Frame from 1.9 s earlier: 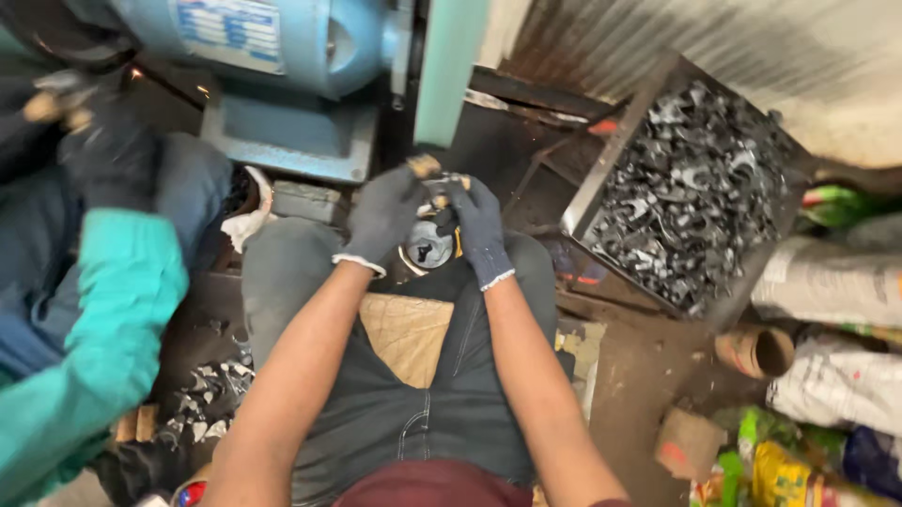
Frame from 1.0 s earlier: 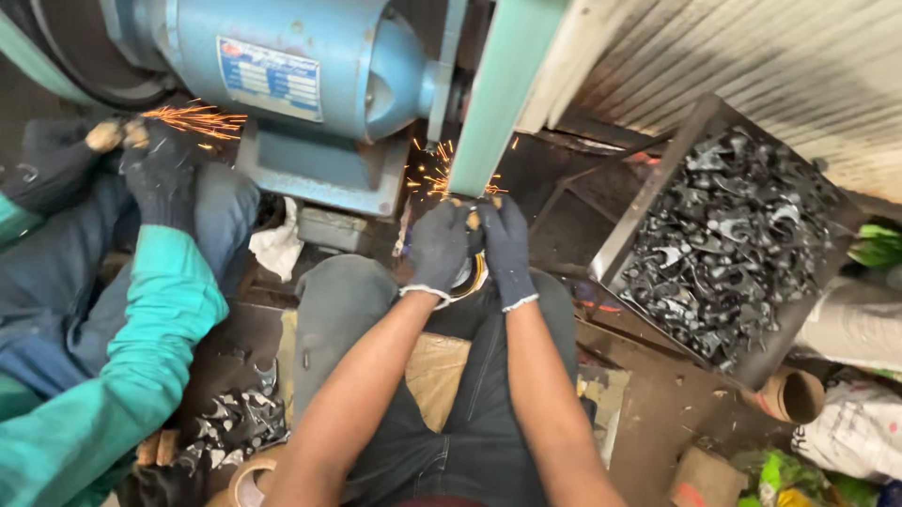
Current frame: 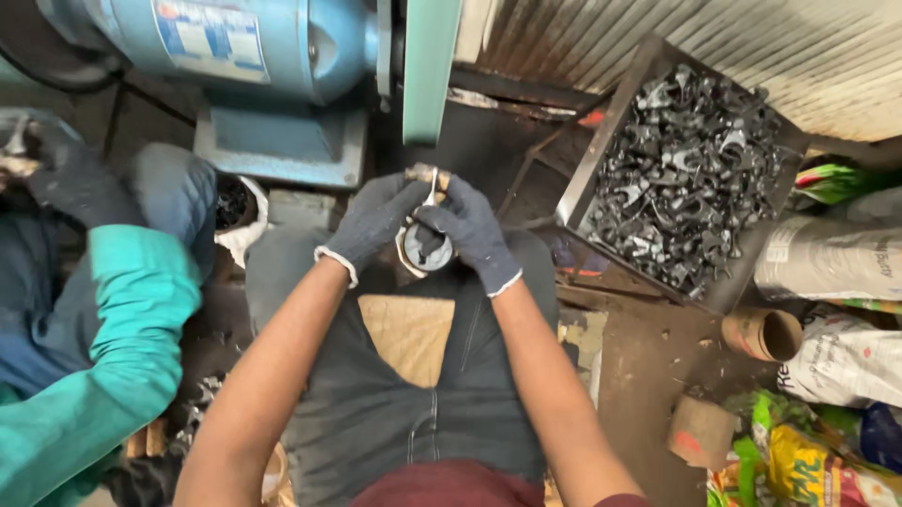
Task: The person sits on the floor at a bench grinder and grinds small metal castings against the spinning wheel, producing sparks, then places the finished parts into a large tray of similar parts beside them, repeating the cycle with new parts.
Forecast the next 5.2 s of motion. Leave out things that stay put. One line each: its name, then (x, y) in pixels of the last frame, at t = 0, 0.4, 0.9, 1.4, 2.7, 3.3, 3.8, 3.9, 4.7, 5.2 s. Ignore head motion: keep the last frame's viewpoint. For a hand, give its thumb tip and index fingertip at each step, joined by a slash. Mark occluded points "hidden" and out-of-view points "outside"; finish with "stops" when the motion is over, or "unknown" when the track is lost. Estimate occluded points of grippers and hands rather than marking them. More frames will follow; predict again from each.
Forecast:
small forked metal casting: (431, 192) (425, 169) (425, 167) (434, 195) (447, 155) (453, 215) (456, 215) (457, 213) hidden hidden
left hand: (421, 191)/(431, 201) (415, 165)/(423, 177) (415, 175)/(411, 183) (424, 190)/(424, 203) (439, 173)/(449, 160) (441, 210)/(442, 193) (443, 209)/(450, 196) (446, 208)/(454, 196) (476, 267)/(469, 256) (493, 245)/(484, 223)
right hand: (426, 215)/(419, 181) (423, 166)/(416, 170) (418, 186)/(411, 165) (425, 217)/(418, 185) (464, 137)/(460, 127) (470, 196)/(464, 205) (471, 201)/(459, 208) (473, 201)/(462, 209) (603, 224)/(623, 210) (589, 232)/(593, 221)

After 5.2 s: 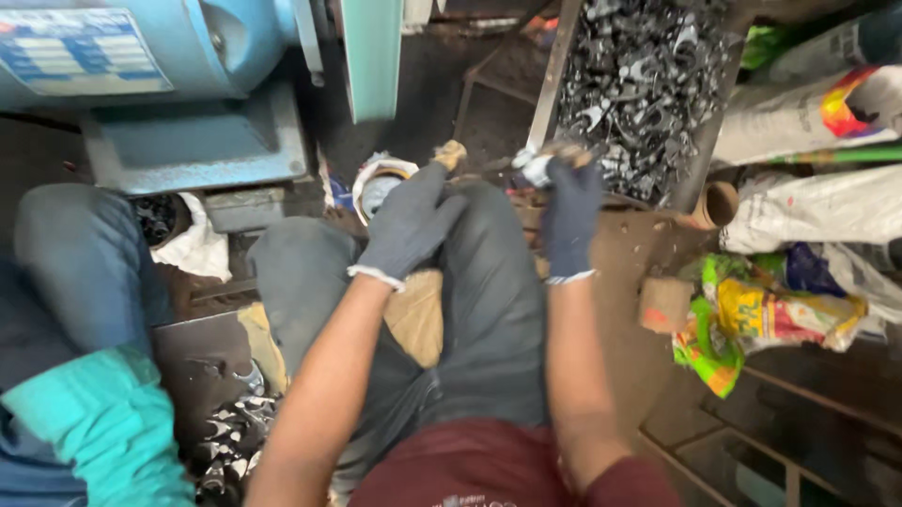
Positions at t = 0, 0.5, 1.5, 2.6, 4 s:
small forked metal casting: (534, 165) (433, 183) (339, 138) (378, 129) (371, 131)
left hand: (462, 204)/(446, 181) (420, 174)/(415, 163) (336, 143)/(325, 160) (380, 125)/(374, 126) (365, 135)/(363, 142)
right hand: (552, 165)/(554, 153) (425, 194)/(412, 183) (356, 144)/(352, 143) (394, 131)/(388, 124) (380, 140)/(374, 140)

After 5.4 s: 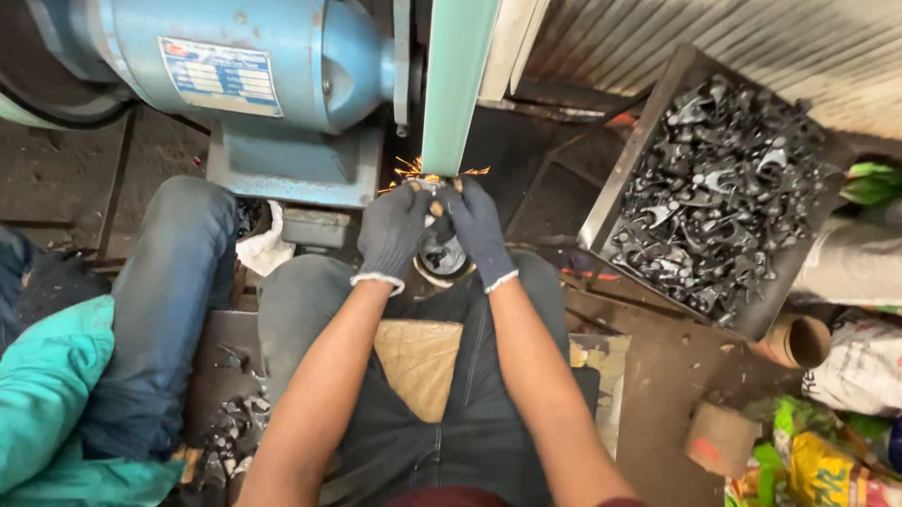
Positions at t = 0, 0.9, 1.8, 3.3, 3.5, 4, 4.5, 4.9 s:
small forked metal casting: (434, 187) (466, 188) (434, 204) (440, 185) (451, 192) (467, 184) (465, 224) hidden
left hand: (427, 191)/(419, 200) (461, 196)/(460, 199) (424, 201)/(435, 214) (434, 188)/(434, 191) (437, 193)/(441, 200) (448, 193)/(452, 202) (444, 223)/(436, 209) (485, 244)/(479, 230)
right hand: (444, 193)/(439, 192) (482, 195)/(478, 188) (427, 213)/(421, 195) (434, 191)/(426, 182) (440, 210)/(436, 190) (466, 185)/(471, 160) (530, 211)/(537, 191) (629, 192)/(645, 181)

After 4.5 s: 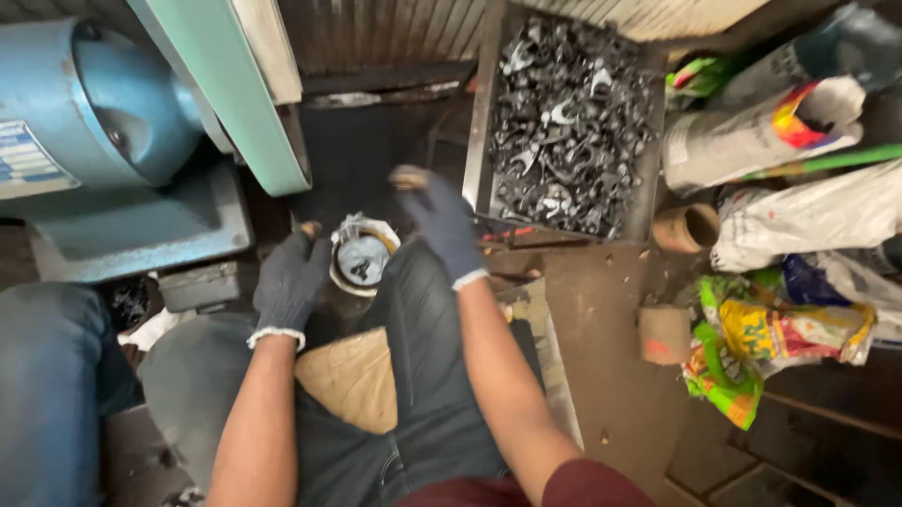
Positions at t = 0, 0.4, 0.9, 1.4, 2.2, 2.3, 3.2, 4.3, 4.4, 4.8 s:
small forked metal casting: hidden hidden (341, 221) (287, 209) (289, 204) (308, 201) (301, 202) (318, 215) (315, 216) (295, 204)
left hand: (326, 235)/(316, 224) (373, 241)/(365, 230) (327, 239)/(310, 214) (274, 214)/(278, 232) (286, 205)/(288, 220) (299, 205)/(299, 227) (293, 207)/(297, 216) (305, 229)/(304, 208) (295, 224)/(294, 214) (290, 211)/(290, 225)
right hand: (408, 195)/(408, 173) (494, 147)/(505, 133) (352, 231)/(342, 225) (302, 210)/(298, 207) (311, 205)/(301, 198) (319, 201)/(313, 198) (318, 204)/(316, 211) (328, 221)/(322, 218) (325, 221)/(319, 220) (307, 207)/(304, 206)

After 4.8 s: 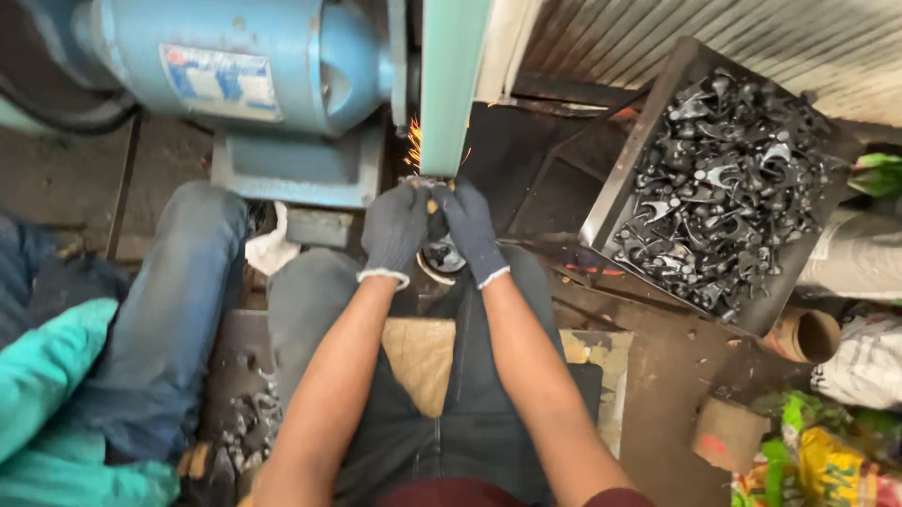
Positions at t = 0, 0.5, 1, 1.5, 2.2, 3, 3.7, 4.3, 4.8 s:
small forked metal casting: (428, 184) (449, 181) (454, 202) (452, 219) (454, 204) (446, 186) (438, 181) (467, 185) (481, 208)
left hand: (424, 190)/(417, 202) (444, 188)/(440, 199) (447, 203)/(437, 201) (440, 221)/(448, 233) (441, 211)/(438, 216) (436, 187)/(434, 202) (430, 179)/(436, 191) (445, 197)/(448, 203) (451, 216)/(443, 211)
right hand: (439, 191)/(435, 189) (464, 182)/(457, 180) (451, 220)/(464, 194) (443, 245)/(436, 206) (447, 229)/(441, 190) (439, 207)/(431, 180) (431, 188)/(423, 177) (468, 187)/(477, 167) (530, 199)/(537, 183)

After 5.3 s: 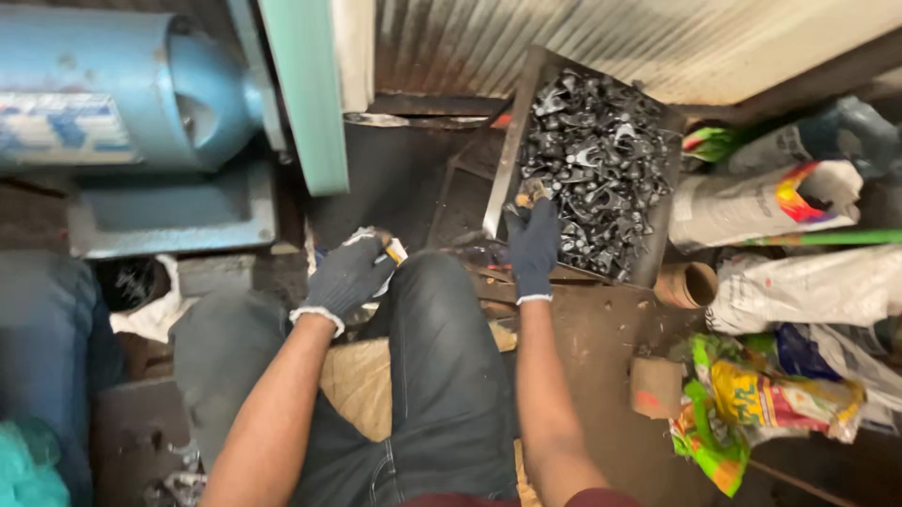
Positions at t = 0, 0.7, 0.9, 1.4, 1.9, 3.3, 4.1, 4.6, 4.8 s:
small forked metal casting: (533, 190) (356, 217) (345, 232) (352, 224) (321, 219) (345, 227) (350, 212) (346, 223) (338, 226)
left hand: (401, 257)/(393, 248) (353, 244)/(335, 216) (341, 236)/(322, 237) (337, 237)/(321, 243) (310, 225)/(306, 240) (341, 225)/(327, 236) (342, 208)/(341, 222) (335, 239)/(327, 233) (320, 222)/(312, 211)
right hand: (503, 219)/(524, 193) (365, 231)/(355, 226) (352, 228)/(347, 228) (359, 233)/(356, 232) (330, 222)/(324, 218) (360, 235)/(360, 232) (362, 216)/(364, 223) (357, 222)/(347, 221) (353, 231)/(347, 230)

